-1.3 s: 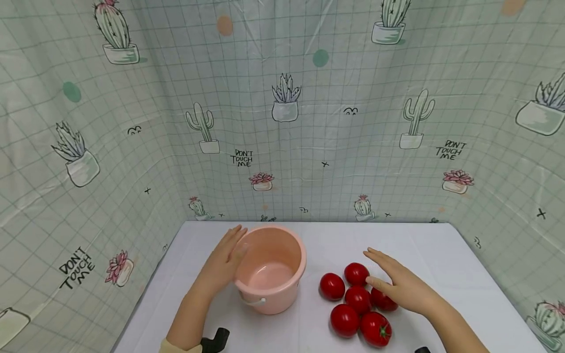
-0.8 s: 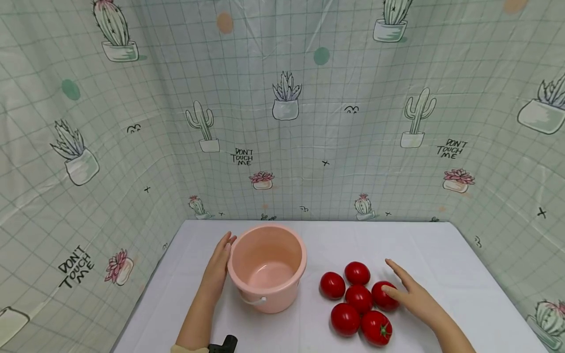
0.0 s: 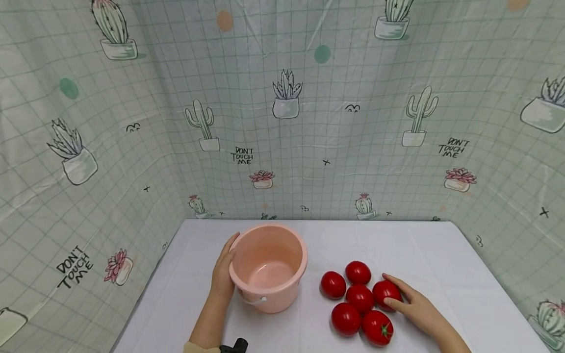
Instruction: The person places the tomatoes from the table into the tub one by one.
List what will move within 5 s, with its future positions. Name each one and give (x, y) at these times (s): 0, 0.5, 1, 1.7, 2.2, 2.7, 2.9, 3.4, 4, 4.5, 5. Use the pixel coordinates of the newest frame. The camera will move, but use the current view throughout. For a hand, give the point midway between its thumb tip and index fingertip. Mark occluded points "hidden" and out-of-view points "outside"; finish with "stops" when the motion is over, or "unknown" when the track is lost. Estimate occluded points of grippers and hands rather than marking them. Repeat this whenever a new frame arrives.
red tomato: (387, 294) (386, 293) (385, 275) (349, 239) (306, 229) (275, 233) (269, 237) (257, 251) (254, 259) (271, 272) (271, 272)
right hand: (383, 283) (383, 282) (384, 265) (351, 233) (309, 223) (278, 229) (271, 233) (260, 250) (261, 266) (259, 265) (260, 257)

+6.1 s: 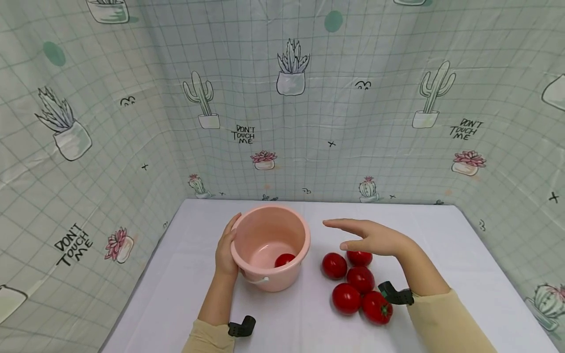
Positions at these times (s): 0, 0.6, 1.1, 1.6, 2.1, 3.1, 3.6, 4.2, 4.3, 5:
red tomato: (359, 257) (359, 257) (359, 257) (360, 255) (360, 254) (361, 254) (361, 253) (359, 242) (359, 241) (347, 224)
right hand: (334, 234) (359, 240) (361, 246) (362, 250) (362, 249) (364, 250) (364, 248) (362, 238) (362, 236) (350, 220)

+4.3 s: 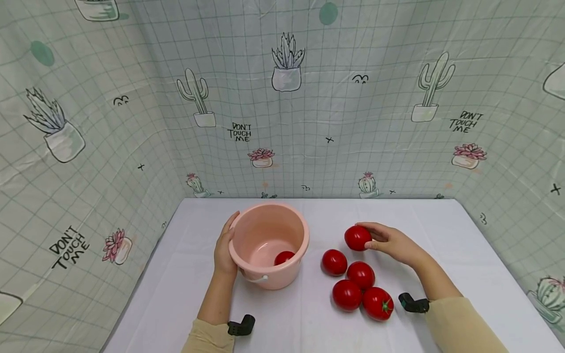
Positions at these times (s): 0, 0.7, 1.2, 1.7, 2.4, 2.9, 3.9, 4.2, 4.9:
red tomato: (358, 238) (345, 221) (328, 210) (305, 210) (276, 222) (265, 234) (262, 262) stops
right hand: (361, 233) (349, 216) (332, 205) (308, 204) (277, 215) (265, 227) (262, 242) (262, 237) (295, 220)

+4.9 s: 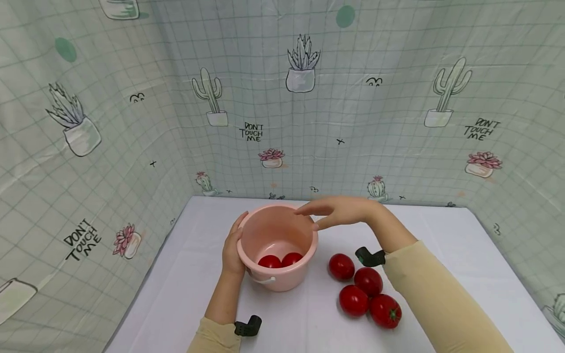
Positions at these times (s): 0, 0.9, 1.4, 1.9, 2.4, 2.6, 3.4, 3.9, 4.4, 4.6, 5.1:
red tomato with green stem: (385, 311) (385, 311) (385, 311) (387, 310) (396, 306) (401, 301) (382, 256) (345, 224) (304, 214) (291, 217) (274, 228)
right hand: (305, 222) (375, 275) (379, 289) (378, 292) (385, 288) (388, 285) (370, 255) (336, 227) (298, 219) (285, 221) (268, 234)

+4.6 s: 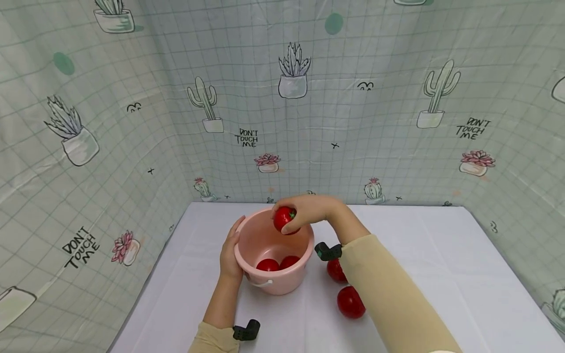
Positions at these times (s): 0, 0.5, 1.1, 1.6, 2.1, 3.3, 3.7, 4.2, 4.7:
red tomato with green stem: (285, 220) (269, 231) (278, 256) (275, 251) stops
right hand: (281, 224) (264, 237) (264, 250) (264, 245) (273, 240) (342, 252) (354, 263) (360, 273) (360, 277)

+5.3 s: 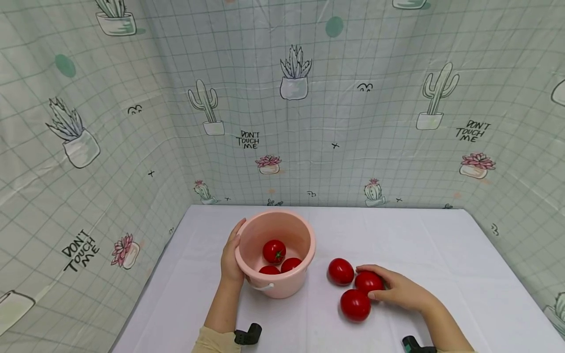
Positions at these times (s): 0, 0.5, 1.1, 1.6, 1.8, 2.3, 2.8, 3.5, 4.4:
red tomato: (369, 284) (372, 278) (368, 262) (360, 247) (357, 241) (343, 228) (318, 221) (286, 223) (271, 242)
right hand: (363, 279) (366, 271) (362, 257) (355, 243) (351, 237) (337, 225) (313, 220) (281, 221) (265, 244)

